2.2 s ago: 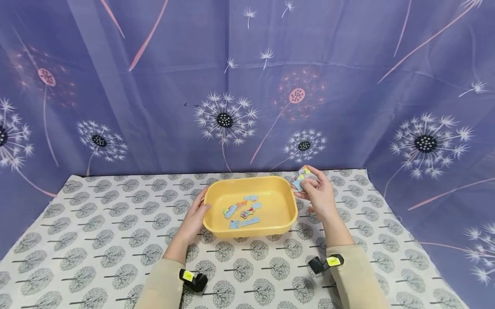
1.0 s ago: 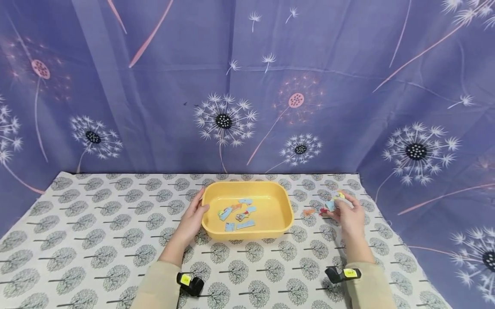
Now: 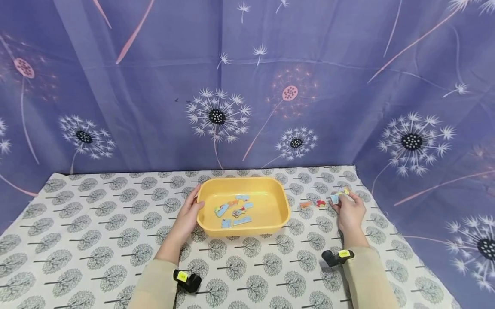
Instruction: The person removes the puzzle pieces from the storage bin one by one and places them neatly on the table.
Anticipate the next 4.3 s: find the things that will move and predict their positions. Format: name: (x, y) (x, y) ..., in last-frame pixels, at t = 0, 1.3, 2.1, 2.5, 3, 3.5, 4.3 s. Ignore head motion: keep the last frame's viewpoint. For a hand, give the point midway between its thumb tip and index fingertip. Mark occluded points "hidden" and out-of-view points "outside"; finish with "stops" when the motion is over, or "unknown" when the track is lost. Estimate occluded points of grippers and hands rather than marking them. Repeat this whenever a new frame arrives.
blue and yellow puzzle piece: (340, 196) (338, 201) (337, 201) (338, 202) (338, 202) (334, 204) (334, 204)
right hand: (345, 193) (347, 197) (347, 194) (353, 194) (355, 195) (341, 189) (308, 189)

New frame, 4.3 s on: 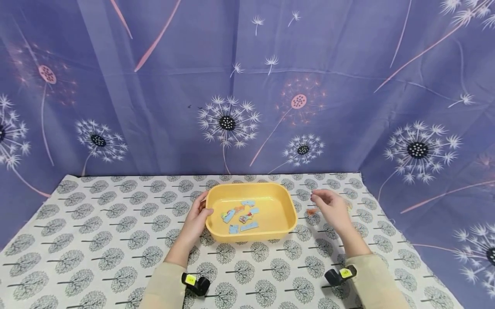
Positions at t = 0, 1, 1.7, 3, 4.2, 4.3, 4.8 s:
right hand: (315, 194) (279, 202) (261, 206) (259, 214) stops

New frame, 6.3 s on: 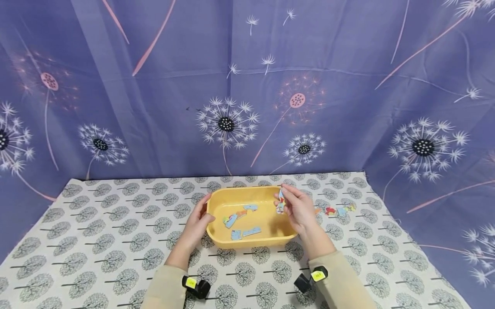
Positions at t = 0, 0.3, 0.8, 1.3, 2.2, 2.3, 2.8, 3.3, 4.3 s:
multicolored cartoon puzzle piece with blue end: (280, 202) (290, 201) (313, 202) (332, 205) (364, 206) (366, 206) (374, 207) (371, 208) hidden
right hand: (284, 187) (296, 187) (321, 190) (340, 193) (374, 199) (377, 198) (384, 202) (382, 202) (371, 195)

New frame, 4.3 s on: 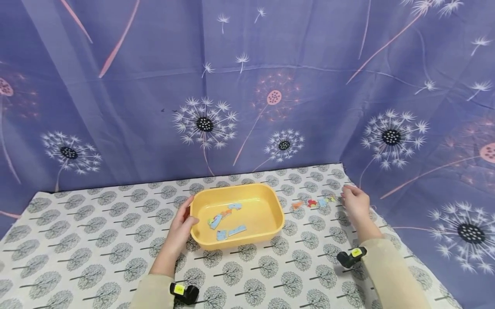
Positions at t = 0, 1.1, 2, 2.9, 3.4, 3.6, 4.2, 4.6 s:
long light blue puzzle piece: (237, 230) (237, 230) (237, 230) (237, 230) (236, 221) (235, 218) (244, 207) (253, 207)
right hand: (348, 186) (277, 194) (243, 220) (244, 229) (242, 223) (242, 218) (250, 206) (259, 205)

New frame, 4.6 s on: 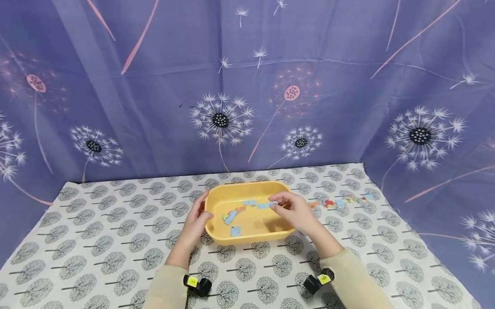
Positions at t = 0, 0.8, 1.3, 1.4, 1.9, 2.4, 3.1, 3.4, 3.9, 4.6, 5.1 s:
long light blue puzzle piece: (267, 205) (283, 201) (302, 194) (303, 194) (316, 202) (317, 210) (318, 213) (318, 213) (319, 214) (316, 216) (316, 216)
right hand: (273, 204) (294, 200) (312, 195) (315, 194) (323, 201) (326, 208) (326, 209) (328, 209) (330, 210) (329, 208) (318, 204)

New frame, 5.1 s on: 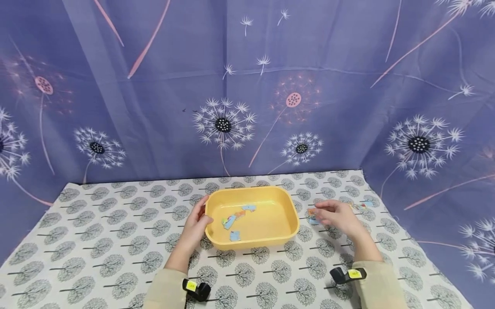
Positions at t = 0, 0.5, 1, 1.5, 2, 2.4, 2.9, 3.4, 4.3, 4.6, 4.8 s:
small square light blue puzzle piece: (235, 236) (235, 236) (235, 236) (235, 236) (235, 236) (234, 236) (234, 236) (234, 235) (251, 215) (269, 208) (282, 205)
right hand: (318, 209) (300, 203) (276, 210) (254, 224) (240, 230) (237, 235) (238, 236) (240, 232) (261, 214) (278, 209) (291, 207)

